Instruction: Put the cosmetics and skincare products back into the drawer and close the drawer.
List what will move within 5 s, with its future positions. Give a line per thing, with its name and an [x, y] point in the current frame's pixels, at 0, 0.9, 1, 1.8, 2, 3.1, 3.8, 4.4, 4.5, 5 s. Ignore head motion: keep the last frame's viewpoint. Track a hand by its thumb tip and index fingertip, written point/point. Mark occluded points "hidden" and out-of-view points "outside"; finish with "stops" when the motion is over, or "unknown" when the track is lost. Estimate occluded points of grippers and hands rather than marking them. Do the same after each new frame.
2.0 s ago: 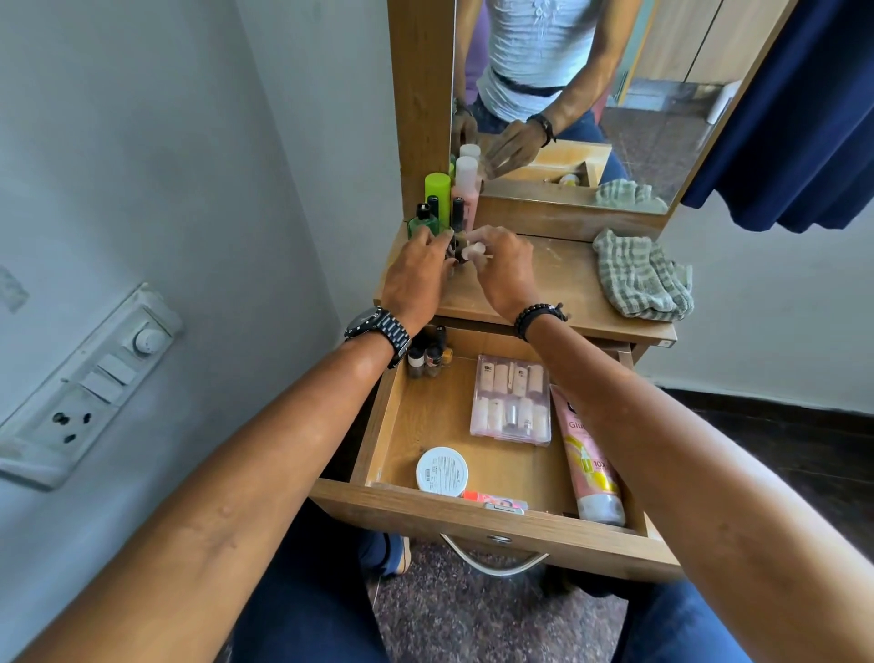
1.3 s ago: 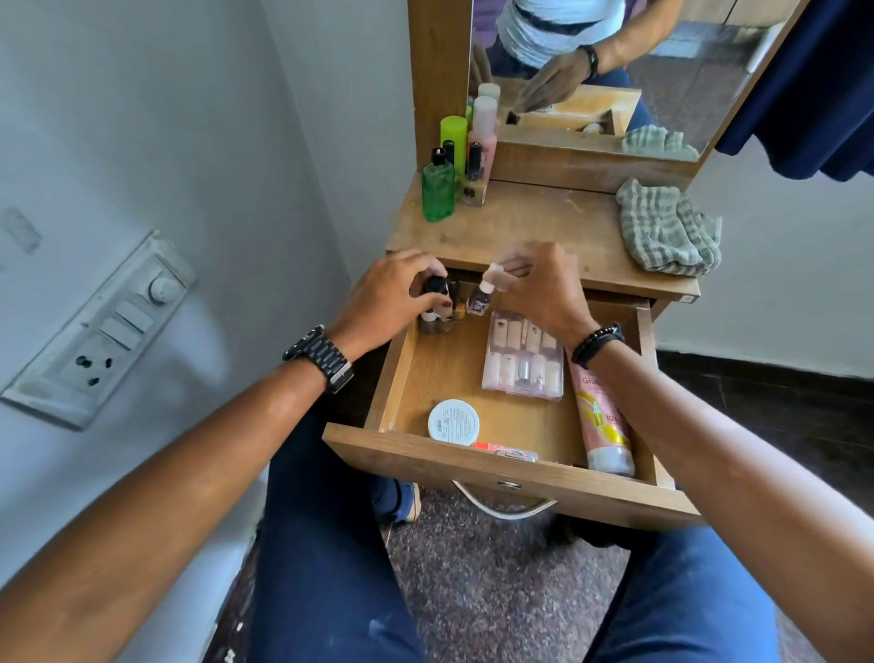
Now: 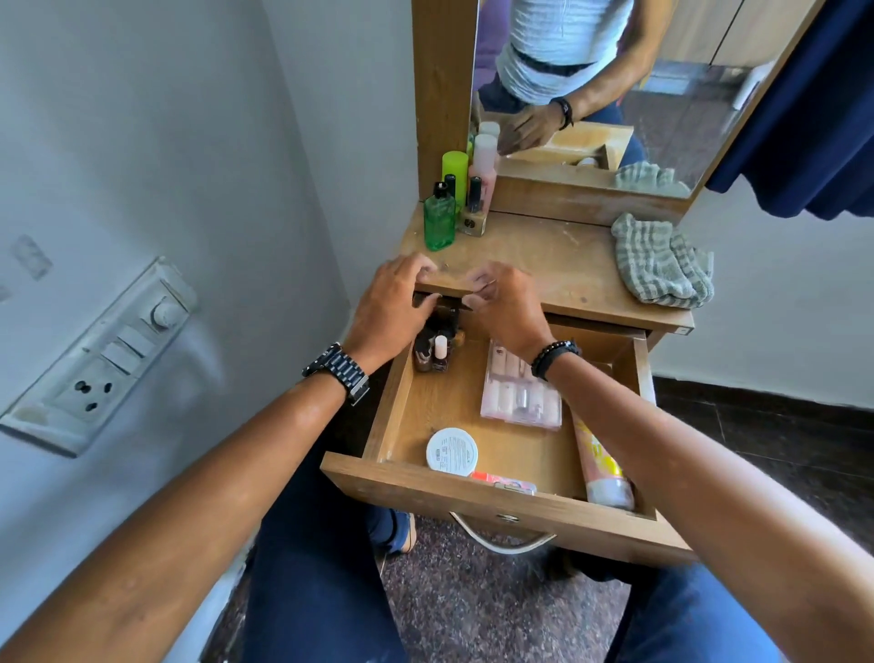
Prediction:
clear green bottle with black cap: [438, 219] [437, 225] [436, 237] [424, 374] [425, 373] [537, 442] [545, 467] stops
gold nail polish with black cap: [472, 211] [473, 219] [480, 226] [478, 341] [475, 335] stops
left hand: [437, 297]/[432, 273] [447, 226]/[433, 210] [447, 237]/[432, 219] [432, 373]/[422, 346] [433, 374]/[426, 349] [503, 433]/[507, 399] [494, 460]/[519, 442] [478, 282]/[481, 271] [460, 250]/[461, 237] [464, 210]/[436, 192]
right hand: [471, 298]/[465, 284] [480, 201]/[478, 191] [486, 200]/[487, 194] [482, 324]/[483, 315] [478, 323]/[478, 314] [522, 412]/[511, 409] [525, 456]/[516, 446] [502, 296]/[501, 293] [493, 268]/[490, 264] [477, 198]/[495, 187]

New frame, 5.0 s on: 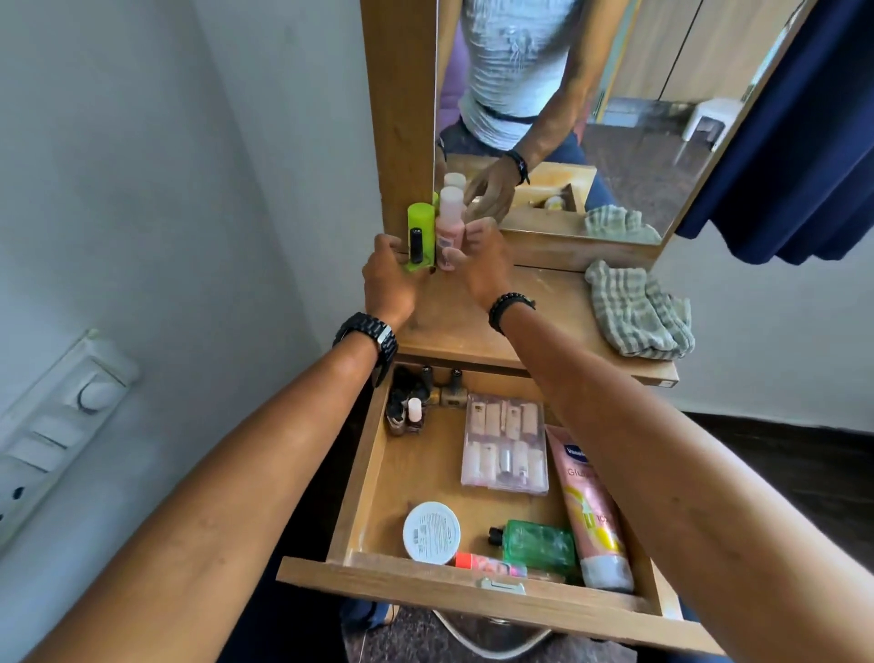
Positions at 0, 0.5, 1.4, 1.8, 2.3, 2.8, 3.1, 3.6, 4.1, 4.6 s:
lime green nail polish with black cap: [417, 254] [414, 271] [410, 421] [405, 426] [417, 433] [480, 536] [480, 536] [479, 523] [505, 458] [508, 497]
pink bottle with pale cap: [449, 228] [458, 236] [452, 456] [442, 457] [449, 458] stops
left hand: [432, 263]/[402, 246] [423, 277]/[412, 265] [417, 428]/[408, 412] [411, 429]/[402, 412] [421, 437]/[416, 420] [464, 482]/[463, 466] [444, 494]/[459, 480] [457, 515]/[469, 485] [510, 468]/[500, 455] [475, 517]/[477, 486]
right hand: [445, 251]/[463, 239] [451, 244]/[461, 247] [449, 454]/[455, 457] [442, 439]/[453, 452] [449, 437]/[451, 427] [459, 462]/[454, 469] [481, 508]/[483, 496] [465, 513]/[474, 497] [520, 437]/[527, 430] [504, 478]/[491, 471]

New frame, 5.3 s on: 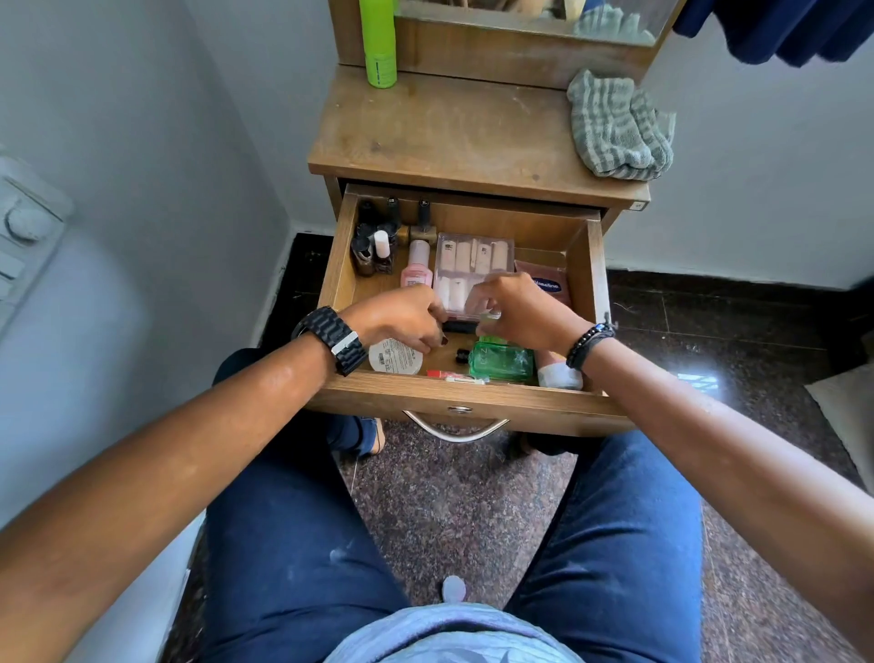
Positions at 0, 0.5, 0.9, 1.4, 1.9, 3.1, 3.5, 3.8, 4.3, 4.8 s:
lime green cylindrical bottle: [378, 40] [378, 40] [378, 40] [378, 40] [380, 38] [363, 304] [360, 309] [361, 284] [361, 284] hidden
wooden drawer with metal handle: [462, 323] [462, 323] [462, 323] [462, 323] [462, 323] [462, 323] [462, 323] [462, 323] [465, 312] [472, 235]
left hand: [440, 348]/[444, 322] [451, 342]/[459, 314] [449, 323]/[460, 294] [400, 146]/[396, 116] [363, 51]/[369, 39] [324, 291]/[342, 271] [327, 296]/[343, 274] [404, 311]/[396, 279] [449, 390]/[438, 283] [464, 268]/[447, 171]
right hand: [478, 327]/[471, 309] [503, 326]/[491, 301] [500, 307]/[488, 282] [428, 142]/[419, 123] [373, 63]/[387, 46] [354, 294]/[380, 266] [358, 302]/[378, 275] [409, 284]/[419, 249] [470, 391]/[483, 295] [475, 268]/[500, 179]

